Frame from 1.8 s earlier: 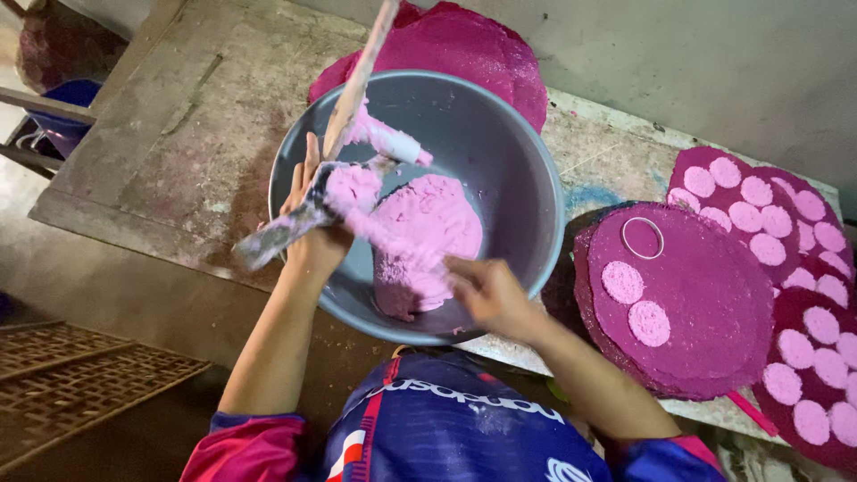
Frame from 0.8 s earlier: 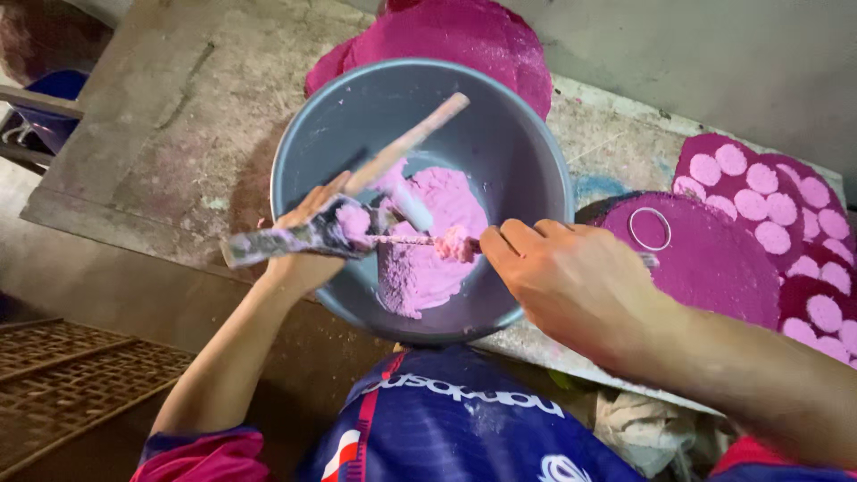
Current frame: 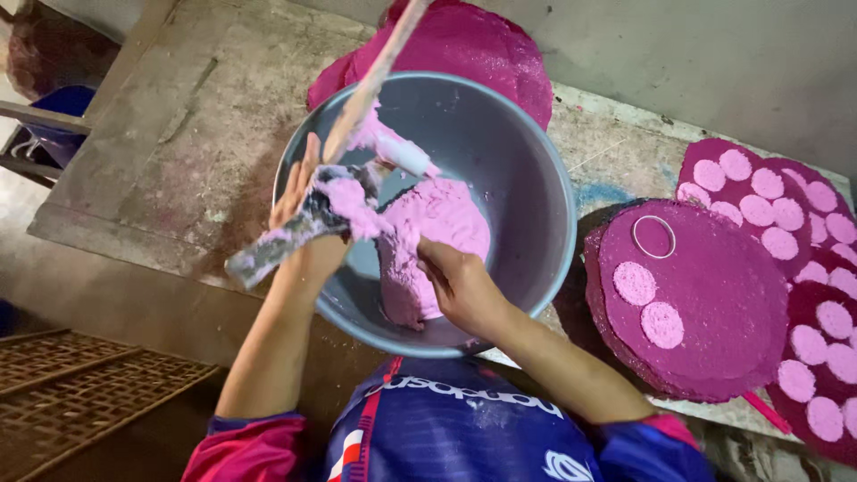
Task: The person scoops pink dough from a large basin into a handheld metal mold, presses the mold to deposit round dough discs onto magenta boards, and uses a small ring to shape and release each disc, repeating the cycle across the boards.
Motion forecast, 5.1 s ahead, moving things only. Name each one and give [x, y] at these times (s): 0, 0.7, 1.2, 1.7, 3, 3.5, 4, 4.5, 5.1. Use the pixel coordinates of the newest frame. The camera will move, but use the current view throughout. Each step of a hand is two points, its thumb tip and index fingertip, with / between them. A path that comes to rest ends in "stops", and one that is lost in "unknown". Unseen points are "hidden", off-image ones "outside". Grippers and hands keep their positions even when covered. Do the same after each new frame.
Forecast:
wooden-handled dough press with brass barrel: [332, 191] [291, 148] [589, 307] [719, 383] [828, 355] [809, 369] [735, 344] [715, 297] [701, 293]
dough-covered metal knife: [395, 233] [389, 272] [398, 291] [407, 309] stops
small white ring: [653, 237] [653, 237] [653, 237] [653, 237] [643, 295] [650, 315] [682, 302] stops
left hand: [359, 200]/[339, 166] [315, 187]/[300, 160] [569, 331]/[567, 300] [717, 413]/[722, 393] [615, 341]/[636, 297] [624, 355]/[651, 335] [680, 259]/[722, 234] [643, 226]/[656, 213] [618, 219]/[633, 223]
right hand: [419, 261]/[414, 244] [428, 296]/[415, 288] [734, 289]/[738, 190] [775, 435]/[784, 377] [820, 436]/[775, 371] [795, 450]/[758, 386] [804, 388]/[715, 396] [775, 323]/[729, 358] [746, 313]/[736, 357]

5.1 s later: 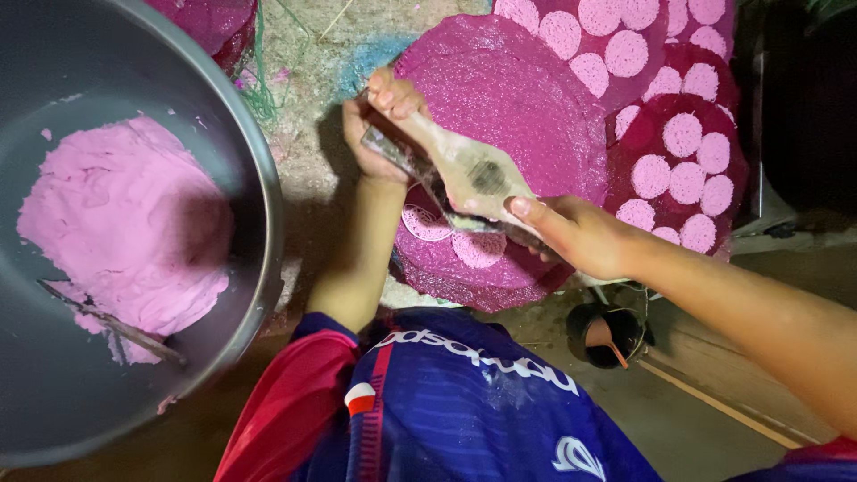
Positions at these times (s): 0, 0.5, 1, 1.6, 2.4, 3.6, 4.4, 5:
wooden-handled dough press with brass barrel: [471, 182] [444, 186] [464, 171] [544, 163] [618, 231] [718, 214] [479, 208] [467, 194]
small white ring: [427, 214] [427, 214] [427, 214] [434, 210] [417, 123] [424, 201] [433, 221] [433, 221]
round magenta mesh board: [493, 158] [493, 158] [493, 158] [493, 158] [478, 170] [481, 178] stops
left hand: [350, 100]/[372, 100] [333, 89]/[346, 94] [347, 69]/[368, 70] [430, 238]/[417, 165] [371, 120]/[371, 94] [431, 242]/[430, 227] [341, 108]/[383, 129] [352, 106]/[376, 130]
right hand: [514, 201]/[524, 243] [491, 203]/[490, 247] [508, 192]/[509, 233] [612, 232]/[537, 215] [619, 288]/[578, 249] [718, 289]/[640, 223] [535, 221]/[531, 270] [508, 218]/[521, 227]

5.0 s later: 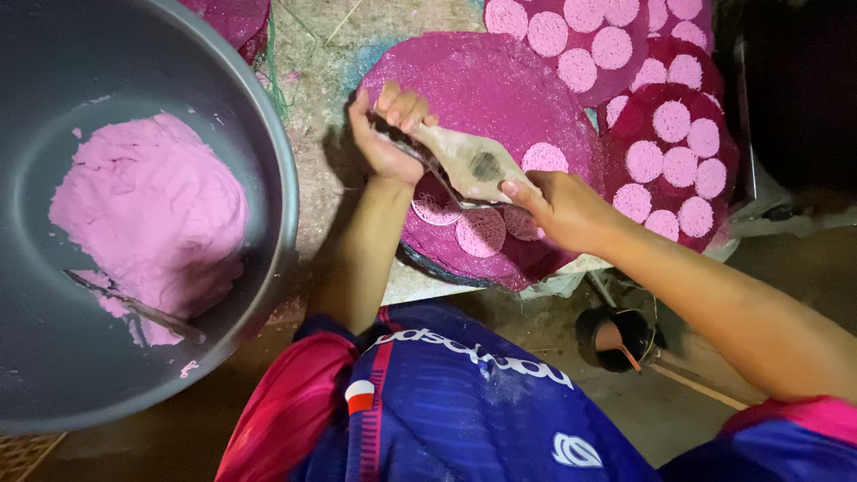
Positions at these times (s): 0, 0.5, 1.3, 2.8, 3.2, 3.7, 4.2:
wooden-handled dough press with brass barrel: [469, 167] [455, 173] [459, 155] [499, 398] [262, 349] outside outside
left hand: [360, 90]/[382, 112] [346, 88]/[367, 112] [361, 95]/[392, 86] [457, 402]/[459, 383] [195, 412]/[244, 382] [2, 287]/outside outside
right hand: [507, 184]/[521, 200] [493, 183]/[506, 219] [508, 184]/[494, 184] [602, 444]/[571, 400] [436, 284]/[435, 283] outside outside

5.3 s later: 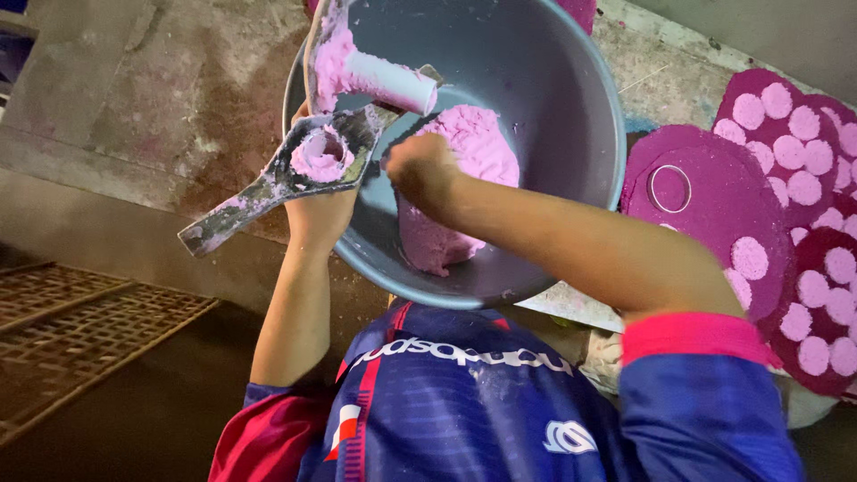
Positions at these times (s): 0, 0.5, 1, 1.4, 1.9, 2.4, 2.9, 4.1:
wooden-handled dough press with brass barrel: [325, 134] [328, 137] [395, 147] [427, 176] [426, 172] [431, 168] [412, 155] [359, 116]
dough-covered metal knife: hidden hidden [539, 200] [518, 207] [519, 220] [550, 197] [537, 181] [498, 130]
left hand: [366, 145]/[338, 109] [367, 143]/[340, 108] [418, 152]/[397, 81] [449, 204]/[453, 143] [437, 212]/[435, 126] [450, 208]/[445, 143] [422, 179]/[415, 88] [384, 141]/[363, 90]
right hand: [415, 173]/[414, 173] [451, 253]/[454, 249] [584, 222]/[574, 227] [489, 225]/[485, 209] [488, 235]/[483, 213] [528, 219]/[516, 192] [613, 211]/[585, 180] [541, 179]/[531, 143]

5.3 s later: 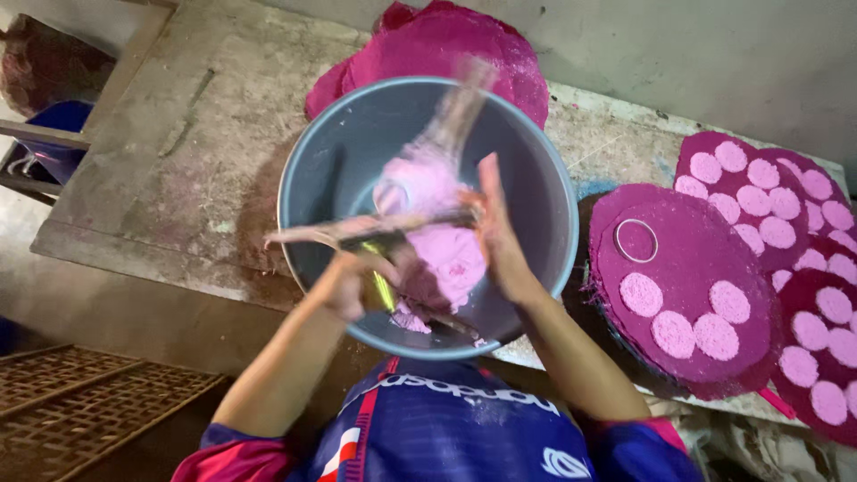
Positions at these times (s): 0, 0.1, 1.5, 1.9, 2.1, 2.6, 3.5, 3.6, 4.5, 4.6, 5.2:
wooden-handled dough press with brass barrel: [402, 214] [460, 258] [711, 354] [841, 383] [845, 378] [809, 370] [720, 295] [707, 287] [674, 272] [666, 278] [682, 274]
small white ring: [636, 241] [636, 241] [636, 241] [636, 241] [636, 241] [626, 304] [643, 306] stops
round magenta mesh board: [680, 285] [680, 285] [680, 285] [655, 294] [667, 297] [705, 286] stops
left hand: [393, 273]/[400, 261] [427, 312]/[453, 288] [619, 309]/[600, 266] [588, 301]/[575, 276] [601, 332]/[573, 295] [621, 347]/[631, 324] [650, 229]/[656, 217] [630, 217]/[638, 210] [595, 194]/[609, 202] [590, 201]/[604, 211] [605, 201]/[620, 206]
right hand: [485, 237]/[488, 171] [538, 222]/[506, 151] [691, 450]/[684, 410] [813, 459]/[779, 395] [819, 447]/[781, 387] [782, 441]/[749, 374] [779, 317]/[731, 353] [768, 308]/[724, 336] [722, 299]/[693, 313] [713, 303]/[702, 344] [724, 298]/[706, 331]

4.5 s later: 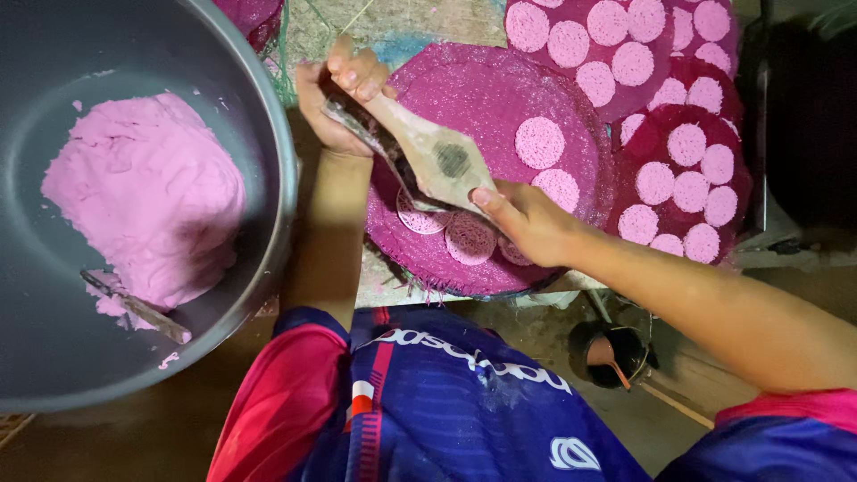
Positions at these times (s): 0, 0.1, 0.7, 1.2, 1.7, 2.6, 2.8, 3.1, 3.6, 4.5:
wooden-handled dough press with brass barrel: [435, 163] [431, 172] [454, 159] [529, 159] [610, 209] [645, 231] [657, 249] [647, 257] [548, 186] [511, 164]
small white ring: [424, 208] [424, 208] [424, 208] [426, 204] [424, 206] [462, 192] [489, 185] [498, 198] [507, 204] [507, 204]
left hand: [308, 67]/[332, 75] [314, 76]/[334, 89] [339, 72]/[358, 77] [412, 183]/[407, 147] [402, 228]/[415, 192] [454, 228]/[438, 142] [479, 217]/[481, 132] [501, 208]/[494, 138] [439, 70]/[472, 104] [408, 54]/[431, 90]
right hand: [480, 194]/[476, 205] [480, 197]/[488, 239] [498, 184]/[498, 219] [582, 234]/[527, 220] [634, 282]/[569, 242] [658, 305]/[600, 261] [667, 326]/[611, 271] [663, 324]/[602, 294] [593, 210]/[589, 262] [547, 193]/[547, 204]

